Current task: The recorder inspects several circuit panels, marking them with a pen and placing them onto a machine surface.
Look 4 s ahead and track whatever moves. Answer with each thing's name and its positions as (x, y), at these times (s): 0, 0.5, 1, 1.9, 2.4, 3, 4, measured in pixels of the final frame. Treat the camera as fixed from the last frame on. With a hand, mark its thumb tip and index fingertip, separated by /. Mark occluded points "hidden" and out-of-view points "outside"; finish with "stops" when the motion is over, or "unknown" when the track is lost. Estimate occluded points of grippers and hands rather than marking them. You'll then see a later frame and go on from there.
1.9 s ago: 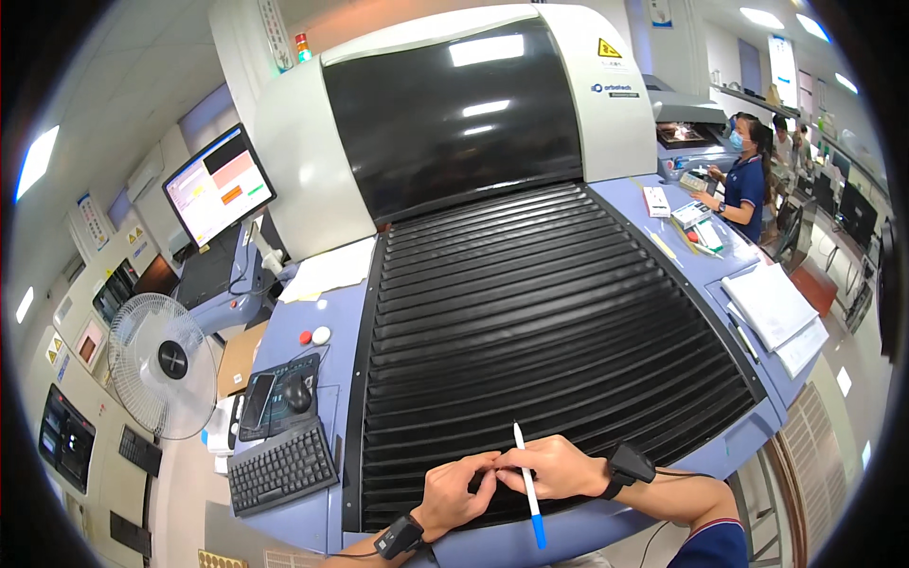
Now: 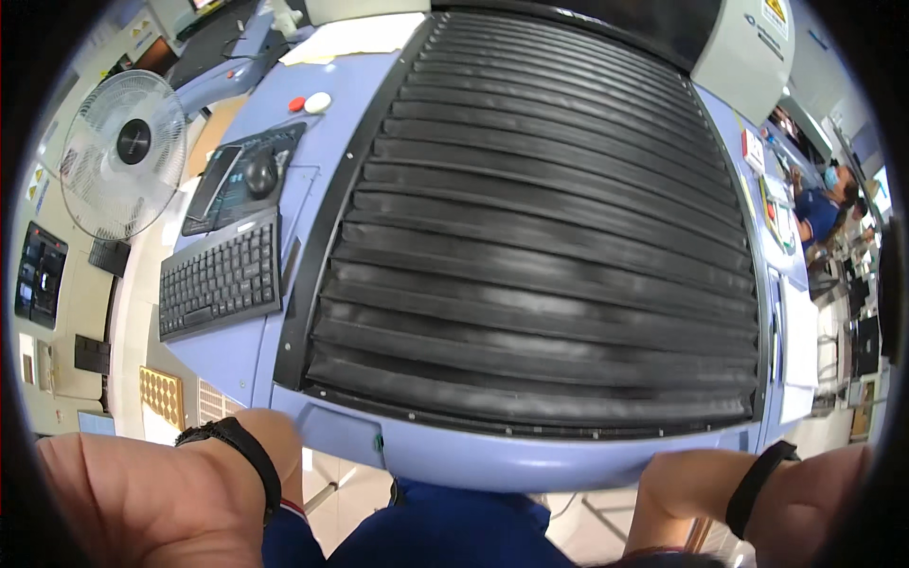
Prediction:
white pen with blue cap: hidden hidden hidden (540, 383) (544, 372) (557, 355) (573, 358)

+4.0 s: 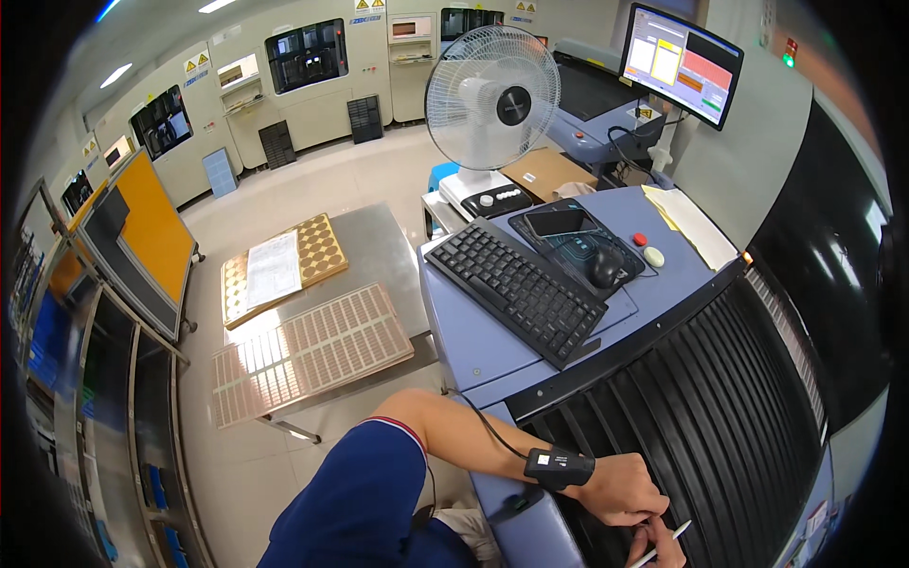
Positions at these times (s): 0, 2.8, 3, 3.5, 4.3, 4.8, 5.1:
white pen with blue cap: (656, 550) (694, 550) (679, 564) (674, 554) (673, 546) (653, 532) (619, 547)
copper circuit panel: (788, 338) (744, 447) (743, 468) (748, 478) (761, 480) stops
left hand: (643, 517)/(643, 509) (643, 436)/(654, 389) (634, 442)/(647, 395) (608, 401)/(617, 355) (515, 294)/(502, 267) (652, 460)/(672, 447) (632, 495)/(651, 497)
right hand: (645, 528)/(656, 514) (701, 529)/(719, 520) (684, 540)/(704, 535) (678, 533)/(702, 530) (679, 530)/(697, 529) (654, 510)/(677, 492) (624, 516)/(641, 505)

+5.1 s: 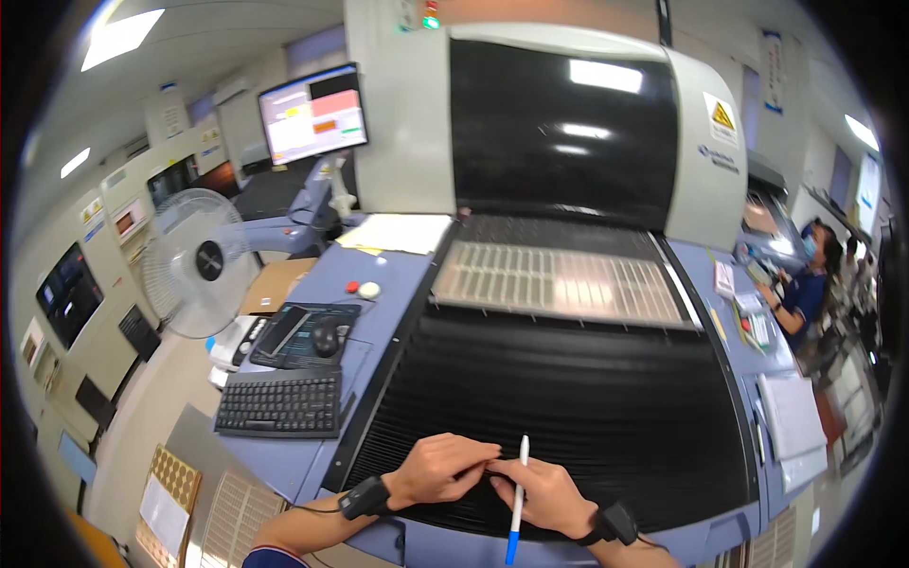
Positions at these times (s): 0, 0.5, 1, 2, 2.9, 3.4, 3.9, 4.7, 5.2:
left hand: (482, 463)/(495, 453) (475, 479)/(480, 474) (476, 479)/(480, 472) (488, 482)/(489, 475) stops
right hand: (494, 481)/(494, 465) (491, 488)/(493, 476) (491, 487)/(496, 479) stops

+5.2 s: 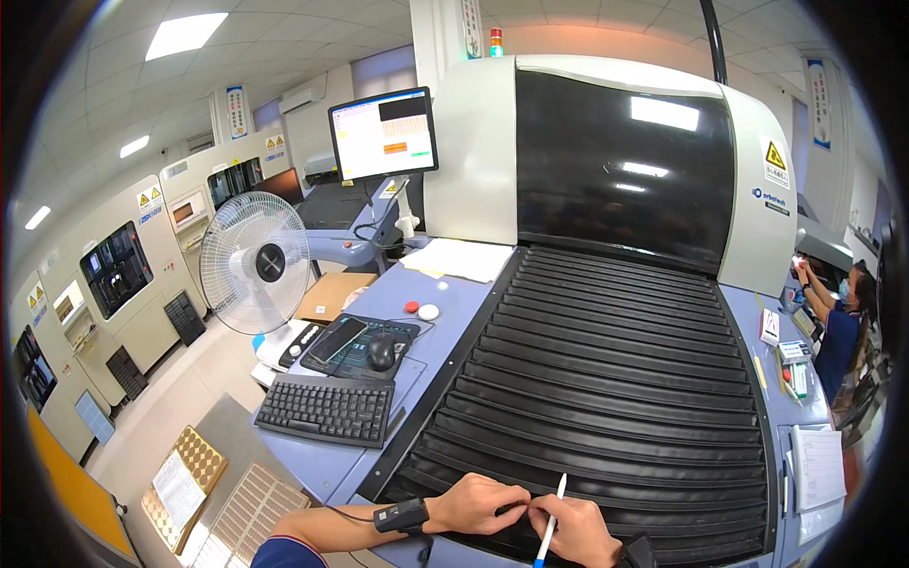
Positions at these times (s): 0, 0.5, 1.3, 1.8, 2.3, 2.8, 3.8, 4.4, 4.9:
white pen with blue cap: (550, 524) (551, 525) (550, 527) (563, 524) (655, 456) (678, 446) hidden (695, 555) (670, 567)
copper circuit panel: hidden hidden hidden (618, 291) (586, 400) (604, 361) (297, 478) (371, 484) (419, 513)
left hand: (524, 510)/(527, 501) (524, 510)/(527, 501) (522, 512)/(526, 503) (516, 489)/(519, 482) (480, 427)/(464, 394) (459, 386)/(446, 358) (305, 551)/(289, 505) (286, 539)/(275, 498) (242, 505)/(246, 471)
right hand: (536, 514)/(537, 509) (530, 516)/(535, 507) (534, 515)/(535, 511) (547, 503)/(550, 496) (643, 443)/(655, 423) (663, 426)/(670, 407) (694, 537)/(673, 540) (655, 551)/(650, 551) (619, 564)/(623, 558)

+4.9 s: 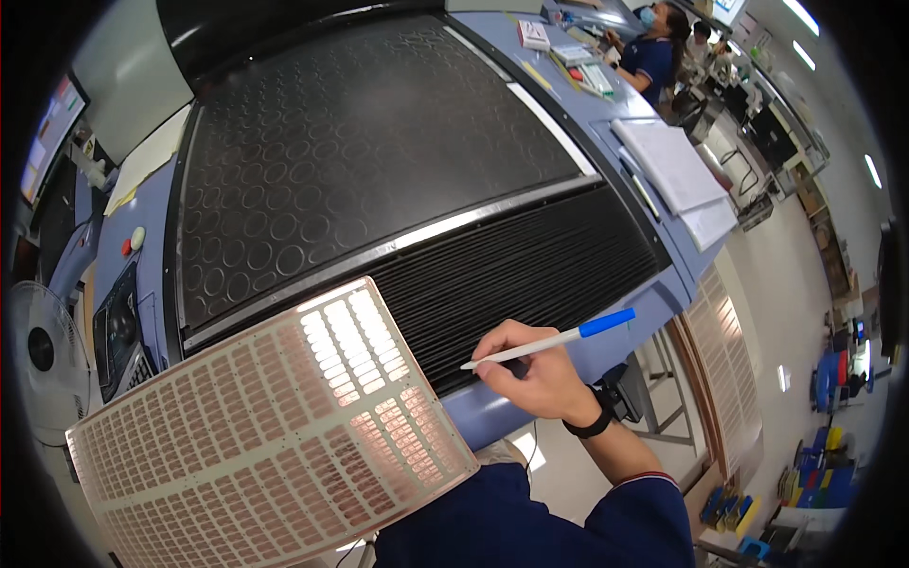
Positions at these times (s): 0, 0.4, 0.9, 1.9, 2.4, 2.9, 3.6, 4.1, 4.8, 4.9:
white pen with blue cap: (550, 341) (513, 365) (507, 369) (513, 365) (543, 340) (561, 323) (556, 322) (565, 335) (710, 379) (689, 392)
copper circuit panel: (263, 449) (276, 449) (278, 445) (282, 445) (264, 450) outside outside outside outside outside
left hand: outside/(176, 548) outside/(175, 554) outside/(179, 555) outside/(181, 559) outside/(185, 553) outside outside outside (251, 511)/(226, 498) (239, 504)/(220, 490)
right hand: (480, 366)/(479, 356) (449, 388)/(450, 379) (445, 385)/(445, 379) (446, 382)/(446, 376) (469, 356)/(470, 352) (500, 332)/(502, 333) (497, 328)/(497, 328) (517, 339)/(512, 329) (710, 376)/(727, 371) (678, 385)/(702, 377)

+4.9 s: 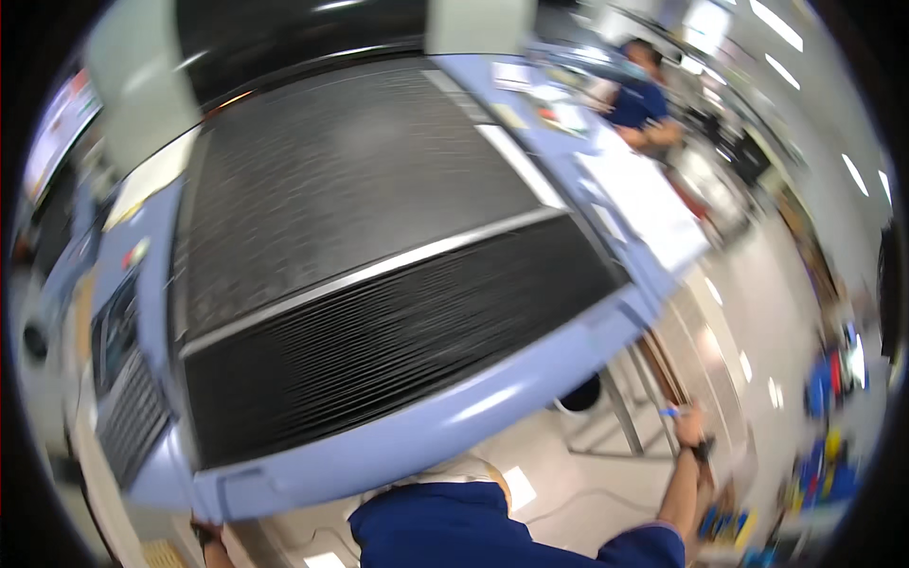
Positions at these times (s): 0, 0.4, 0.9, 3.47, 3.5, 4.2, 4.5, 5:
white pen with blue cap: (677, 412) (678, 416) (664, 441) (430, 177) (435, 177) (357, 312) (364, 315) (364, 322)
copper circuit panel: (710, 362) (717, 375) (722, 386) (338, 191) (338, 191) (309, 215) (307, 223) (315, 223)
left hand: (225, 515)/(207, 500) (216, 493)/(207, 486) (203, 478)/(193, 475) (214, 496)/(209, 473) (214, 497)/(209, 473) (213, 500)/(209, 476) (211, 498)/(207, 476) (151, 463)/(136, 454)
right hand: (666, 405)/(690, 396) (687, 414)/(694, 405) (676, 427)/(682, 422) (388, 178)/(381, 173) (387, 179)/(379, 174) (326, 312)/(335, 264) (331, 330)/(338, 277) (334, 334)/(342, 284)

